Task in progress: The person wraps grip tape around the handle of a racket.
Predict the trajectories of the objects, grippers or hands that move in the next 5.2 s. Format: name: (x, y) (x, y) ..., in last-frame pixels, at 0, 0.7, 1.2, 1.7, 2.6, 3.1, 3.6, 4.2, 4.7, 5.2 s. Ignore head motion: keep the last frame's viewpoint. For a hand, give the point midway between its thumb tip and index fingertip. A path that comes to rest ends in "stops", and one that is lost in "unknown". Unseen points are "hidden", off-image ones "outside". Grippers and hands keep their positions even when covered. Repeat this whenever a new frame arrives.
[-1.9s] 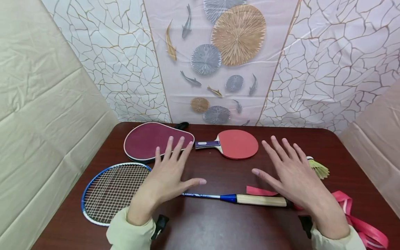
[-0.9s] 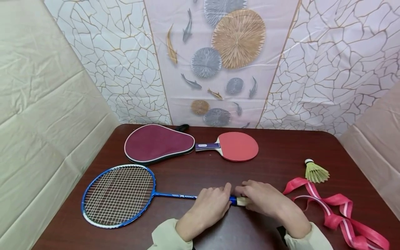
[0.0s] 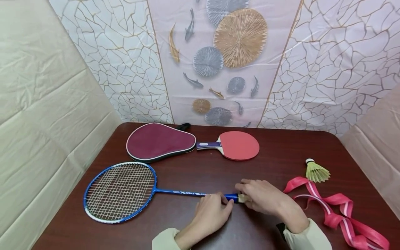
blue and white badminton racket: (186, 193) (182, 179) (184, 165) (183, 166) (184, 165) (185, 165) (184, 166) (183, 166) (182, 165) (182, 169)
pink-red grip tape: (334, 208) (334, 208) (334, 208) (334, 208) (328, 206) (322, 207) (318, 205) (315, 202) stops
left hand: (235, 202) (233, 192) (232, 183) (228, 183) (229, 184) (230, 184) (230, 184) (229, 183) (228, 182) (233, 186)
right hand: (246, 199) (241, 195) (239, 188) (250, 183) (257, 188) (239, 188) (235, 184) (234, 186) (233, 186) (235, 189)

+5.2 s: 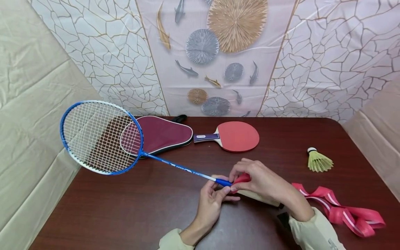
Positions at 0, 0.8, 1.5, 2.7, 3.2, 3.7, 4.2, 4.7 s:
blue and white badminton racket: (177, 167) (177, 165) (176, 167) (176, 172) (177, 171) (179, 169) (177, 171) (175, 176)

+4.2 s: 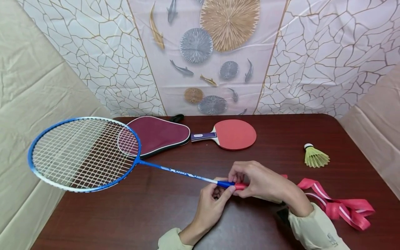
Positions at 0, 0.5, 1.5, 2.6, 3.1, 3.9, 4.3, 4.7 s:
blue and white badminton racket: (174, 171) (172, 175) (169, 178) (168, 182) (169, 179) (171, 177) (174, 174) (174, 175)

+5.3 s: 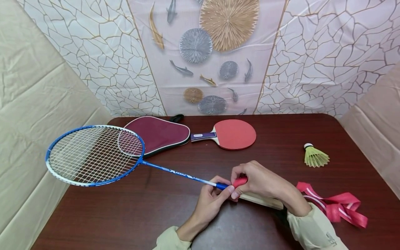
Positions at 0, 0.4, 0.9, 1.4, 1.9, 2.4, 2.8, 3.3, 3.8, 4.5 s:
blue and white badminton racket: (177, 172) (174, 175) (175, 176) (173, 176) (173, 177) (171, 178) (175, 171) stops
right hand: (237, 190) (238, 191) (239, 193) (243, 190) (245, 186) (241, 177) (239, 179) (237, 187) stops

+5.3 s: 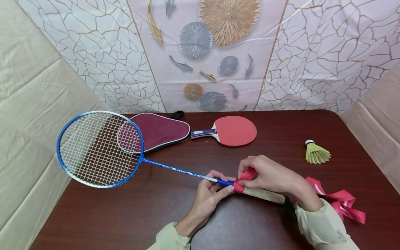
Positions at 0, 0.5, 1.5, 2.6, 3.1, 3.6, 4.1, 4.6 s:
right hand: (244, 181) (243, 183) (242, 187) (244, 189) (246, 183) (244, 182) (241, 186) (243, 191)

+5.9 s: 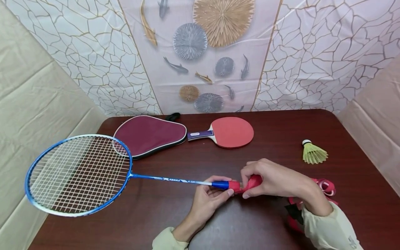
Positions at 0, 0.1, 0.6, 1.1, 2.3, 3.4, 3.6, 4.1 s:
blue and white badminton racket: (168, 179) (169, 178) (170, 177) (172, 171) (167, 190) (172, 159) (171, 161) (169, 160)
pink-red grip tape: (321, 189) (319, 187) (314, 184) (311, 184) (308, 183) (304, 183) stops
left hand: (234, 185) (234, 185) (236, 186) (234, 187) (238, 190) (225, 179) stops
right hand: (247, 192) (247, 191) (242, 182) (238, 185) (238, 196) (234, 191) (233, 190) (238, 186)

